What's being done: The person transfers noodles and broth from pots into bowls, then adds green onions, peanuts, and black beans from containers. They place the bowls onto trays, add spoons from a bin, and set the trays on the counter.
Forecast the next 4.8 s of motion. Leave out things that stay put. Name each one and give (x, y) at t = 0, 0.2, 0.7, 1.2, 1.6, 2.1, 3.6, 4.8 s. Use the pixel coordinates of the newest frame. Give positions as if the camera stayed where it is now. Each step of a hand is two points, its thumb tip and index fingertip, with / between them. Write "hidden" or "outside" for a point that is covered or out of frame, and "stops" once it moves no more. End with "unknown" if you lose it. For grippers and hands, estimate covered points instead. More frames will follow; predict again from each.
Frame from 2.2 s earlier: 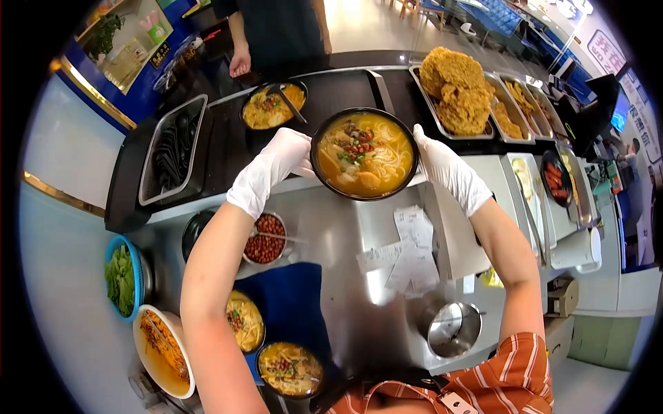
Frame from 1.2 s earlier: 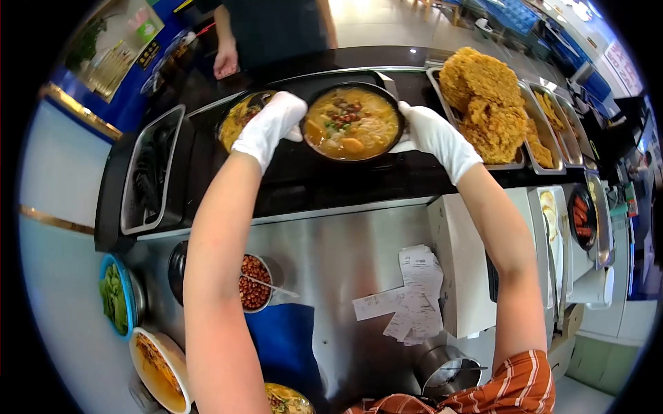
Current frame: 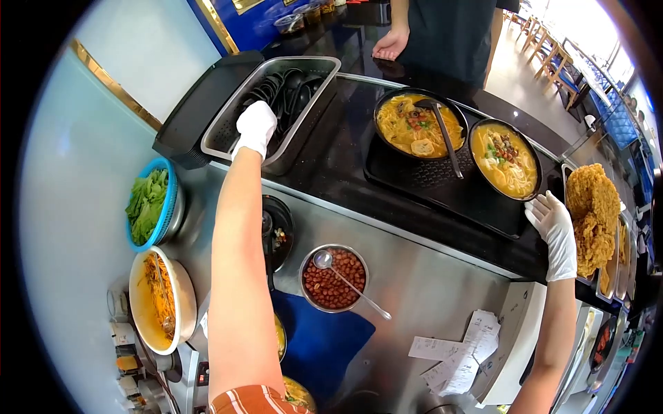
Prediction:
black plastic spoon: hidden hidden (283, 86) (537, 179) (547, 169) (538, 174) stops
left hand: (267, 116)/(265, 116) (263, 115)/(263, 116) (272, 113)/(271, 120) (501, 254)/(503, 263) (386, 324)/(392, 318) (203, 386)/(208, 378) (179, 167)/(174, 144) (176, 128)/(177, 125)
right hand: (548, 190)/(537, 195) (562, 201)/(555, 199) (542, 221)/(527, 219) (511, 231)/(503, 218) (545, 195)/(552, 189) (507, 336)/(521, 311) (383, 250)/(396, 234) (224, 141)/(249, 100)

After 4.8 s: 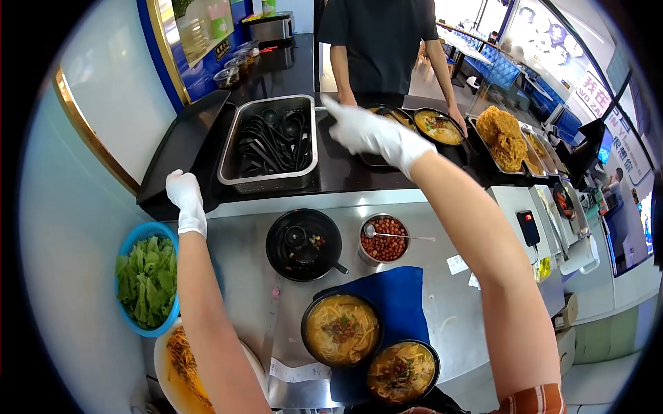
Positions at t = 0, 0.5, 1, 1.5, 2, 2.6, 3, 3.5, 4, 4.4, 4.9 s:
black serving tray: (186, 147) (185, 147) (178, 134) (209, 162) (403, 288) (491, 239) (464, 198) (421, 150) (413, 150) stops
left hand: (183, 171)/(181, 170) (171, 168)/(176, 173) (163, 187)/(167, 183) (180, 293)/(180, 288) (300, 412)/(292, 374) (419, 291)/(410, 293) (404, 137)/(384, 121) (356, 368)/(344, 356) (343, 411)/(339, 404) (312, 362)/(308, 355) (318, 358)/(310, 344)
right hand: (332, 133)/(331, 111) (340, 96)/(334, 85) (352, 205)/(344, 191) (370, 303)/(349, 276) (479, 357)/(456, 351) (532, 274)/(528, 271) (504, 225)/(504, 225) (452, 173)/(449, 176) (456, 188)/(450, 197) (394, 298)/(382, 296) (379, 297)/(363, 299)

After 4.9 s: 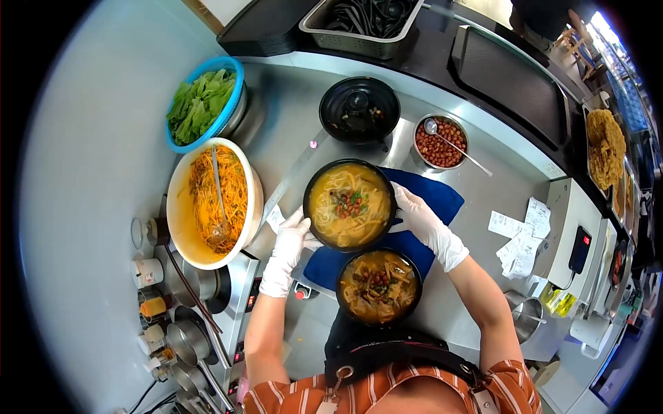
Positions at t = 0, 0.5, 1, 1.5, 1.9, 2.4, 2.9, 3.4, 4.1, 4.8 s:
black bowl of noodle soup: (349, 205) (413, 180) (508, 83) (499, 60) stops
black bowl of darker noodle soup: (378, 286) (378, 286) (378, 286) (378, 286) (378, 286) (378, 286) (384, 287) (488, 246) (557, 117) (556, 92)
left hand: (310, 218)/(312, 203) (358, 182)/(364, 167) (475, 65)/(480, 62) (472, 45)/(477, 47) (463, 48)/(456, 47) (329, 282)/(332, 275) (339, 287)/(340, 274) (447, 221)/(448, 206) (543, 88)/(542, 90) (536, 99)/(531, 97)
right hand: (399, 187)/(387, 185) (496, 157)/(461, 162) (559, 81)/(535, 85) (541, 61)/(523, 68) (552, 82)/(537, 84) (446, 277)/(436, 272) (432, 283)/(421, 269) (557, 253)/(531, 240) (596, 129)/(580, 128) (577, 143)/(562, 139)

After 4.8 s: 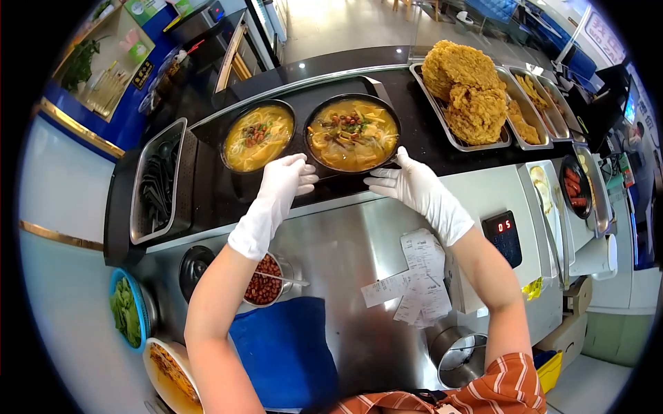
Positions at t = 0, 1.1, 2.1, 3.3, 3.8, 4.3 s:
black plastic spoon: hidden hidden (193, 167) (362, 107) stops
left hand: (299, 162)/(303, 157) (162, 210)/(159, 211) (195, 218)/(202, 213) (167, 207)/(164, 213) (165, 201)/(166, 206) (181, 225)/(191, 221)
right hand: (400, 145)/(381, 157) (382, 124)/(370, 134) (220, 226)/(221, 226) (388, 164)/(377, 179) (341, 232)/(333, 241) (263, 245)/(261, 248)

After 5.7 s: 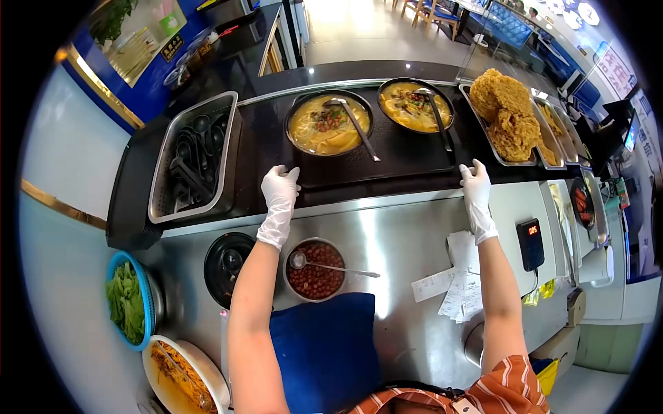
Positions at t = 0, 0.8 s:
black serving tray: (375, 142) (362, 130)
left hand: (297, 168)/(289, 169) (283, 155)/(279, 163)
right hand: (460, 165)/(469, 161) (437, 149)/(446, 139)

